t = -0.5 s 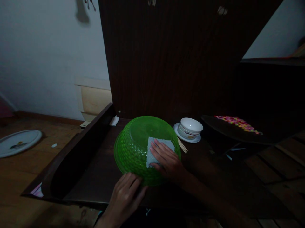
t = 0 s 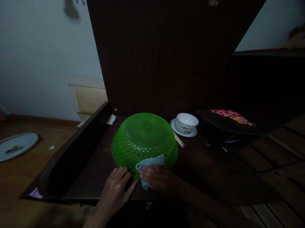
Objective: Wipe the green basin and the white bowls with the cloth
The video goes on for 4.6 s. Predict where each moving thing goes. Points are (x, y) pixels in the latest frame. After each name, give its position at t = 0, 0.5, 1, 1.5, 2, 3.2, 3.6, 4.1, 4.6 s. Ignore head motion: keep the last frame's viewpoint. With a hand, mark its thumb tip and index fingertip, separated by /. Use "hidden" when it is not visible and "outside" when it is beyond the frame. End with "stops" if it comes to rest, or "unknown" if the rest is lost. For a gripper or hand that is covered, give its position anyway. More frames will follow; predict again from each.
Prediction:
light blue cloth: (150, 167) (149, 174) (168, 142) (155, 151) (156, 172) (154, 164) (153, 180) (165, 155) (152, 164)
left hand: (134, 178)/(132, 181) (136, 182)/(134, 178) (130, 175)/(127, 174) (132, 177)/(127, 174) (132, 176)/(124, 176) (125, 172)/(115, 167) (125, 166)/(116, 167) (121, 152)/(111, 158) (124, 167)/(123, 168)
right hand: (147, 186)/(140, 178) (155, 172)/(145, 174) (172, 149)/(163, 138) (153, 162)/(148, 151) (158, 184)/(148, 180) (156, 181)/(146, 177) (152, 186)/(145, 186) (166, 151)/(161, 146) (156, 175)/(143, 174)

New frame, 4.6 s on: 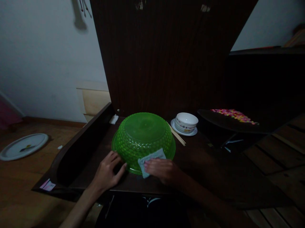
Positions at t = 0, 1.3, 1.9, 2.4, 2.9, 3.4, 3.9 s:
light blue cloth: (151, 161) (151, 152) (145, 179) (164, 154) (152, 157) (149, 172) (160, 155)
left hand: (125, 162)/(123, 164) (125, 167)/(116, 171) (126, 163)/(116, 166) (122, 158)/(117, 158) (124, 165)/(117, 157) (122, 163)/(117, 150) (117, 154)/(117, 143)
right hand: (154, 171)/(143, 169) (151, 167)/(141, 162) (146, 175)/(142, 176) (169, 153)/(163, 149) (155, 168)/(143, 167) (148, 174)/(144, 175) (163, 154)/(158, 151)

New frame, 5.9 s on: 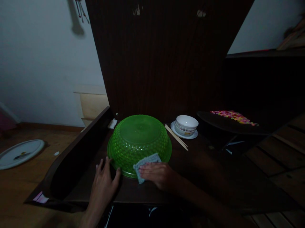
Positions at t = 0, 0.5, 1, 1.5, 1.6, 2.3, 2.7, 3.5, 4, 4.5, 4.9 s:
light blue cloth: (146, 166) (141, 181) (156, 141) (147, 170) (147, 172) (151, 161) (151, 145) (144, 176) (161, 148) (147, 164) (144, 176)
left hand: (118, 169)/(111, 160) (114, 167)/(113, 157) (112, 159)/(112, 148) (116, 167)/(112, 157) (118, 167)/(113, 156) (114, 164)/(112, 152) (113, 160)/(112, 149) (120, 167)/(113, 157) (115, 165)/(113, 151) (115, 162)/(113, 149) (115, 160)/(114, 147)
right hand: (148, 176)/(138, 177) (142, 181)/(138, 180) (158, 147)/(151, 140) (151, 183)/(139, 182) (151, 184)/(139, 184) (157, 159)/(149, 155) (151, 153)/(146, 142) (147, 181)/(144, 181) (167, 149)/(160, 146) (153, 177)/(141, 171) (148, 179)/(143, 181)

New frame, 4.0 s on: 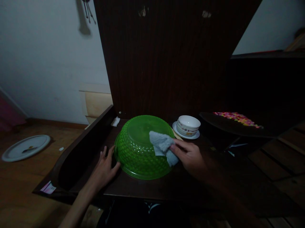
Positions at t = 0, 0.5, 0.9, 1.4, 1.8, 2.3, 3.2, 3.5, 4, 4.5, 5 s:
light blue cloth: (163, 145) (148, 161) (145, 172) (157, 151) (154, 143) (150, 173) (162, 138) (155, 146) (154, 148) (156, 171) (157, 171)
left hand: (118, 161)/(115, 147) (117, 158)/(116, 145) (117, 156)/(116, 144) (114, 151)/(116, 141) (113, 149)/(114, 138) (122, 164)/(118, 153) (116, 158)/(117, 144) stops
right hand: (168, 146)/(161, 143) (154, 173)/(142, 167) (149, 176)/(144, 177) (163, 149)/(157, 148) (160, 152)/(149, 146) (155, 183)/(145, 180) (167, 139)/(161, 134) (153, 162)/(146, 149) (154, 160)/(143, 154) (160, 186)/(144, 183) (161, 166)/(153, 169)

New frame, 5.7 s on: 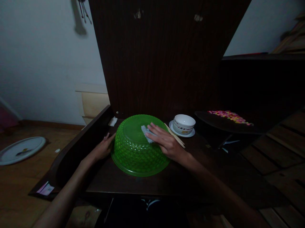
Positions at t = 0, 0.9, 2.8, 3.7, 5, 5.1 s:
light blue cloth: (148, 133) (150, 171) (149, 138) (150, 175) (168, 124) (161, 126)
green plastic basin: (142, 144) (142, 145) (146, 149) (146, 147) stops
left hand: (111, 146)/(116, 135) (114, 160)/(114, 148) (115, 146)/(119, 138) (116, 161)/(117, 146) (111, 150)/(119, 139) (111, 149)/(119, 138)
right hand: (159, 139)/(146, 134) (154, 184)/(142, 182) (148, 147)/(143, 132) (150, 192)/(139, 183) (174, 126)/(168, 120) (166, 132)/(159, 123)

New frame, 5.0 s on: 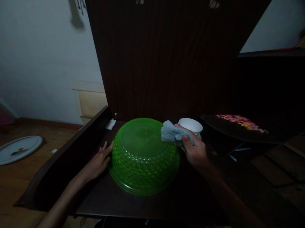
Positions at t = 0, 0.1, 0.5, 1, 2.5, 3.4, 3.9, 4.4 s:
light blue cloth: (173, 132) (166, 134) (152, 153) (148, 186) (156, 150) (144, 169) (159, 166) (141, 170)
left hand: (108, 157)/(117, 143) (107, 155)/(116, 142) (109, 160)/(112, 146) (112, 169)/(111, 152) (110, 158)/(116, 142) (110, 159)/(116, 144) (110, 159)/(116, 143) (110, 153)/(118, 140)
right hand: (182, 136)/(173, 127) (170, 141)/(163, 130) (148, 171)/(141, 160) (149, 214)/(139, 201) (155, 170)/(147, 146) (140, 196)/(132, 185) (166, 177)/(153, 184) (136, 187)/(127, 183)

